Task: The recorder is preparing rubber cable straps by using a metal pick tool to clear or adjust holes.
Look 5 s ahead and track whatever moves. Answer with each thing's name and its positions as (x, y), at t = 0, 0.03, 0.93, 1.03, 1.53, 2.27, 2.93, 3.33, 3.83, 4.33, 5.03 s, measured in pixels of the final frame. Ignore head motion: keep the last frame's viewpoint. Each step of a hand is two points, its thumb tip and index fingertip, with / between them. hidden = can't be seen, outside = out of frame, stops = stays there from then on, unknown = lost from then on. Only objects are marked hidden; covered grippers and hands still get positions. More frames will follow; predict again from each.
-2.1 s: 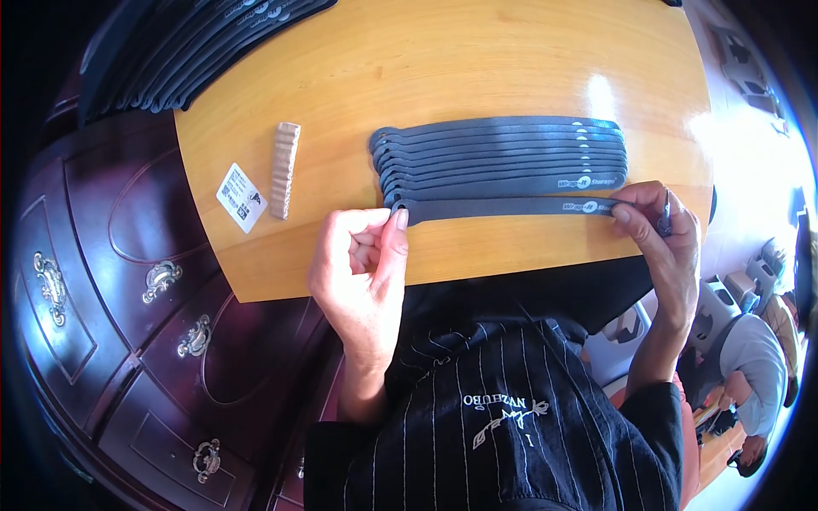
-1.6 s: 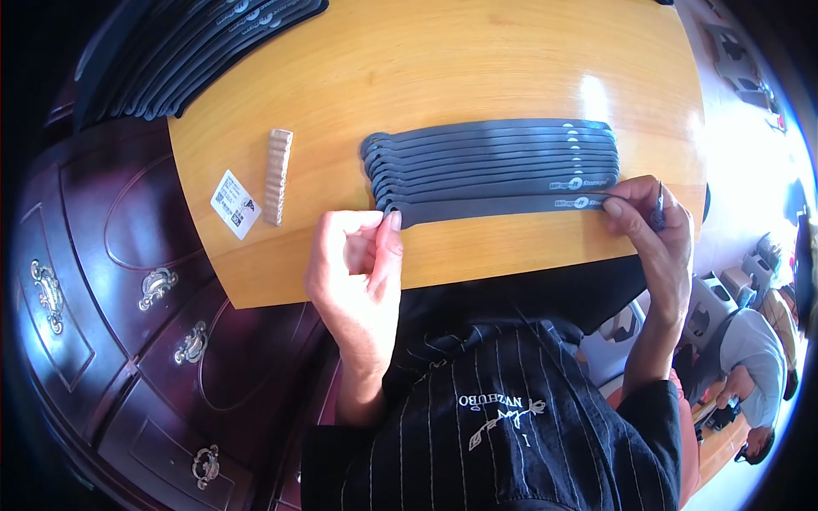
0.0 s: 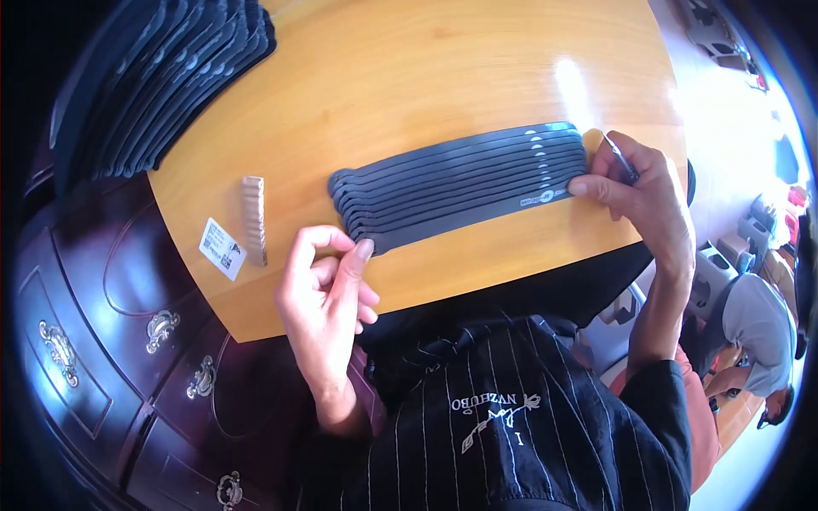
metal pick tool: (621, 160) (618, 159) (596, 160) (610, 166) (557, 143) (634, 203) (637, 205) (630, 201) (630, 198) (627, 197) (350, 253)
corrugated cardboard strip: (254, 221) (254, 221) (254, 221) (254, 221) (254, 221) (254, 221) (254, 221) (254, 221) (254, 221) (254, 221) (291, 220)
left hand: (360, 241)/(344, 250) (361, 242)/(345, 251) (310, 229)/(360, 212) (258, 290)/(290, 236) (453, 195)/(394, 120) (315, 222)/(318, 190) (321, 230)/(330, 199) (319, 233)/(325, 210) (328, 240)/(335, 219) (349, 256)/(346, 235) (305, 232)/(284, 201)
right hand: (569, 184)/(599, 183) (569, 183)/(599, 182) (553, 169)/(564, 207) (561, 167)/(573, 198) (541, 128)/(566, 140) (612, 163)/(616, 175) (606, 163)/(620, 189) (602, 161)/(616, 184) (603, 161)/(617, 180) (602, 166)/(618, 181) (366, 250)/(378, 231)

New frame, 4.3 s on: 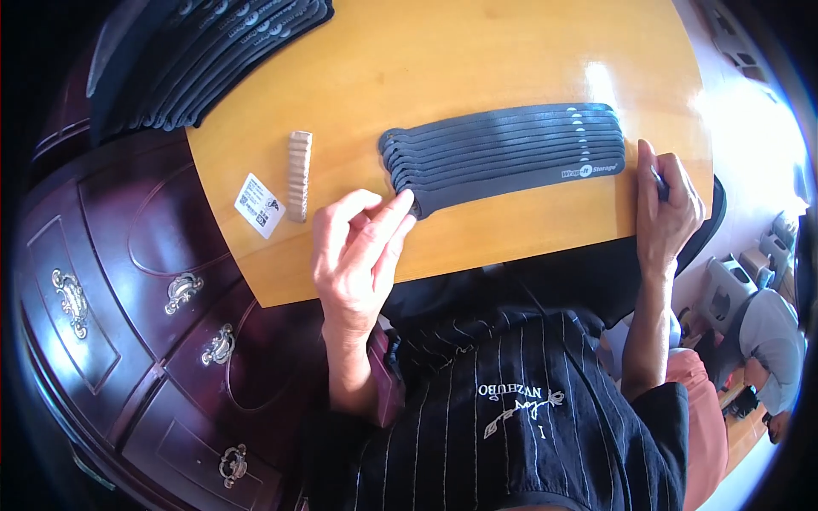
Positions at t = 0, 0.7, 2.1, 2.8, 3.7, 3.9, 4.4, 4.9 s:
metal pick tool: (661, 185) (396, 215) (650, 203) (578, 158) (624, 149) (634, 143) (651, 134) (676, 126)
corrugated cardboard strip: (299, 176) (339, 178) (341, 40) (322, 63) stops
left hand: (395, 218)/(396, 194) (352, 191)/(335, 157) (305, 100)/(326, 39) (493, 167)/(440, 97) (509, 164)/(475, 89) (572, 158)/(553, 78) (609, 160)/(609, 84) (623, 172)/(616, 93)
right hand: (638, 153)/(653, 170) (413, 213)/(428, 195) (635, 190)/(642, 202) (568, 144)/(591, 149) (605, 163)/(619, 120) (626, 144)/(633, 147) (637, 123)/(627, 141) (658, 110)/(643, 138)

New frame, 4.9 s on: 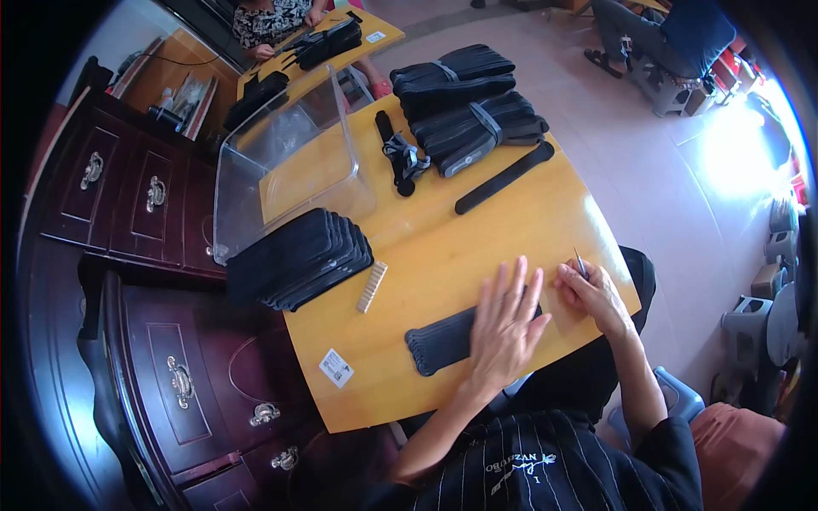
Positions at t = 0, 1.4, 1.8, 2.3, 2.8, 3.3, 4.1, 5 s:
sheet of overlapping grey cable straps: (468, 336) (468, 336) (456, 340) (400, 447) (382, 400) (331, 387) (337, 343) (336, 321)
metal pick tool: (580, 266) (536, 296) (512, 326) outside (438, 329) (418, 271) (421, 341) (402, 321)
corrugated cardboard strip: (372, 287) (372, 287) (372, 287) (372, 287) (372, 287) (415, 275) (468, 255) (468, 255)
left hand: (542, 320)/(525, 274) (444, 362)/(421, 324) (434, 367)/(411, 334) (371, 359)/(362, 342) (312, 421)/(315, 400) (278, 411)/(279, 397) (269, 361)/(297, 333) (311, 323)/(289, 320)
right hand: (562, 265)/(561, 287) (518, 306)/(535, 296) (508, 332)/(518, 329) (431, 492)/(418, 491) (412, 359)/(420, 341) (421, 273)/(419, 265) (413, 331)/(371, 325) (407, 318)/(375, 306)

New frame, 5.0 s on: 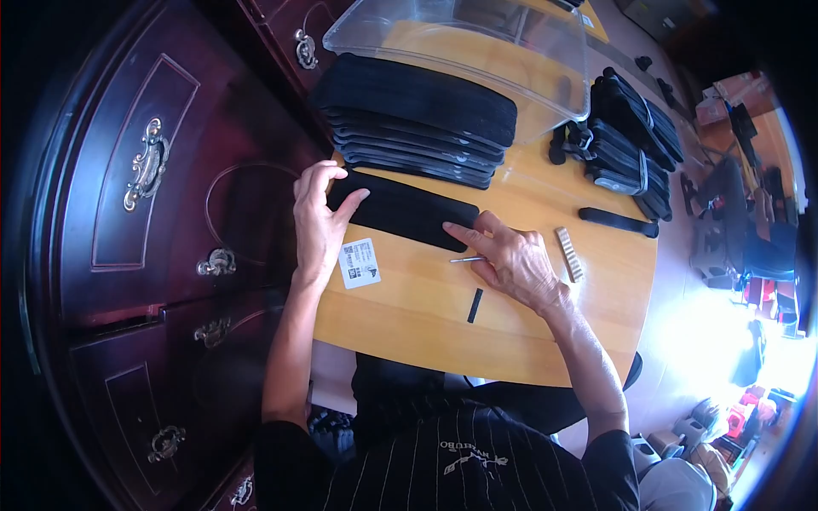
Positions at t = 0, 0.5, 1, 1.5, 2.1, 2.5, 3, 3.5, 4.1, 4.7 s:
metal pick tool: (469, 259) (462, 223) (516, 192) (500, 169) (492, 162) (600, 209) (611, 228) (537, 416) (604, 393) (596, 393)
slim bundle of dark cable straps: (619, 221) (619, 221) (619, 221) (619, 221) (619, 221) (619, 221) (617, 233) (582, 349) (548, 420) (546, 425)
left hand: (364, 189)/(345, 168) (368, 205)/(360, 175) (351, 198)/(339, 170) (344, 168)/(334, 148) (348, 160)/(340, 144) (317, 181)/(313, 159) (531, 297)/(539, 281) (603, 334)/(598, 341) (551, 409)/(543, 418) (540, 405)/(534, 440)
right hand: (473, 260)/(455, 225) (456, 233)/(456, 192) (505, 199)/(501, 194) (499, 178)/(489, 158) (493, 176)/(482, 161) (598, 222)/(601, 206) (611, 242)/(615, 229) (550, 394)/(550, 388) (579, 419)/(579, 384) (569, 420)/(568, 398)

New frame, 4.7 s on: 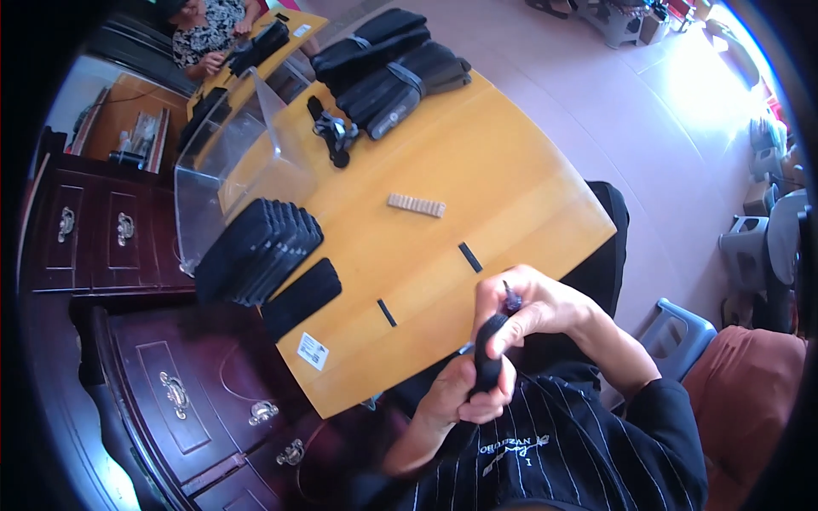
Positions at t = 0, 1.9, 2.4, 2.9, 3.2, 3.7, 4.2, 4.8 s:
metal pick tool: (511, 299) (480, 314) (482, 309) (487, 305) (489, 301) (481, 302) stops
slim bundle of dark cable straps: (487, 368) (444, 322) (453, 316) (458, 310) (463, 305) stops
left hand: (456, 358)/(507, 384) (460, 319)/(445, 304) (467, 316)/(455, 305) (475, 314)/(459, 294) (471, 308)/(456, 284) (457, 308)/(462, 291) (474, 311)/(458, 290) (467, 305)/(465, 289)
right hand: (493, 351)/(482, 330) (495, 326)/(483, 308) (495, 322)/(480, 300) (498, 317)/(485, 300) (499, 309)/(489, 294) (491, 311)/(485, 298) (501, 312)/(492, 293) (498, 315)/(487, 295)

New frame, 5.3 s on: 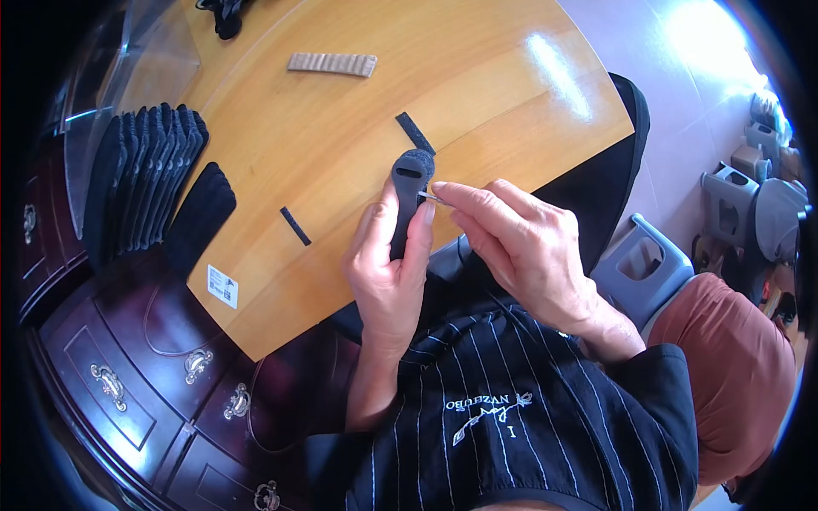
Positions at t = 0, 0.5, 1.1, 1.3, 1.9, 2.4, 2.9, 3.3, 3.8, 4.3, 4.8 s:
metal pick tool: (437, 199) (431, 197) (417, 201) (409, 195) (412, 190) (430, 198) (447, 236) (483, 261) (451, 294) (519, 251) (586, 205)
slim bundle of dark cable straps: (406, 208) (401, 208) (386, 210) (385, 209) (387, 213) (397, 228) (422, 256) (360, 242) (317, 327) (343, 291) (297, 186)
left hand: (424, 210)/(403, 179) (415, 208)/(387, 175) (401, 211)/(374, 179) (398, 209)/(374, 179) (400, 215)/(366, 182) (415, 224)/(380, 183) (423, 267)/(420, 221) (455, 364)/(429, 343) (457, 298)/(421, 254) (482, 346)/(486, 326) (336, 265)/(390, 266)
right hand: (467, 225)/(451, 190) (458, 215)/(445, 187) (425, 229)/(414, 190) (429, 224)/(418, 184) (425, 209)/(411, 182) (450, 215)/(429, 177) (489, 242)/(465, 209) (511, 277)/(492, 246) (486, 308)/(458, 278) (494, 262)/(467, 238) (509, 278)/(500, 139)

